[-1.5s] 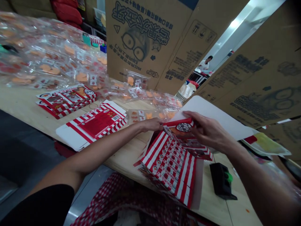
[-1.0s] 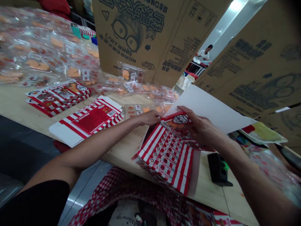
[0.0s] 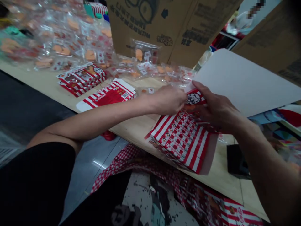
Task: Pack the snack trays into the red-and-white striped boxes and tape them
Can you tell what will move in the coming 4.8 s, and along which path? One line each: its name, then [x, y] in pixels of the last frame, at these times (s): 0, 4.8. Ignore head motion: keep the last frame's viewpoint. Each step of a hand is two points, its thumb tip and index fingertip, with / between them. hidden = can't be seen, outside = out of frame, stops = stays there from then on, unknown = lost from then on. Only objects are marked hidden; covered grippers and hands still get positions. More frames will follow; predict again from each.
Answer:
large red-and-white striped display box with lid: [183, 138] [176, 150]
small striped snack box: [198, 108] outside
left hand: [182, 103]/[180, 105] [169, 125]/[169, 127]
right hand: [198, 106]/[194, 83] outside

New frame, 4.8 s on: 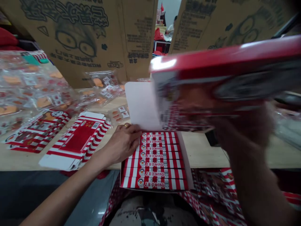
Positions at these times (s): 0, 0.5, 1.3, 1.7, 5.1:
large red-and-white striped display box with lid: [155, 157] [156, 156] [156, 159] [155, 161] [156, 164]
small striped snack box: [221, 85] [152, 121] [143, 125] [139, 131] hidden
left hand: [140, 139]/[143, 140] [138, 141]/[138, 142] [133, 144]/[133, 145] [132, 144]/[132, 146] [144, 134]/[148, 140]
right hand: [214, 120]/[233, 99] [170, 121]/[159, 114] [150, 123]/[136, 128] [137, 127]/[136, 132] unknown

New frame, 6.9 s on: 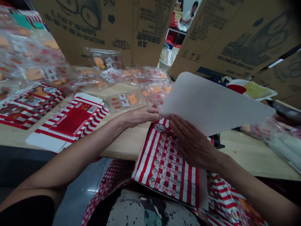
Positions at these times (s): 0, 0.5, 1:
small striped snack box: [176, 133] [182, 131] [180, 130]
left hand: [165, 121]/[167, 124] [164, 112]/[167, 116] [163, 121]/[167, 120]
right hand: [175, 145]/[170, 124] [172, 130]/[169, 121] [175, 135]/[167, 122]

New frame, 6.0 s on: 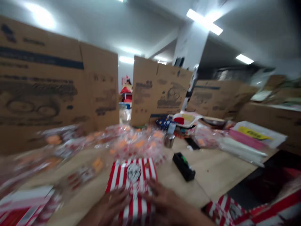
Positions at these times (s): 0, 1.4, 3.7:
large red-and-white striped display box with lid: [133, 187] [135, 184] [138, 177]
right hand: [154, 207]/[143, 188] [160, 201]/[147, 191] [194, 172]/[194, 174]

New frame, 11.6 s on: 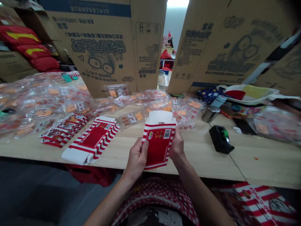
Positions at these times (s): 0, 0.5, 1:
flat red-and-white striped carton: [159, 142] [168, 151] [180, 134]
left hand: [147, 140]/[152, 140] [158, 148]/[161, 151] [169, 141]/[168, 145]

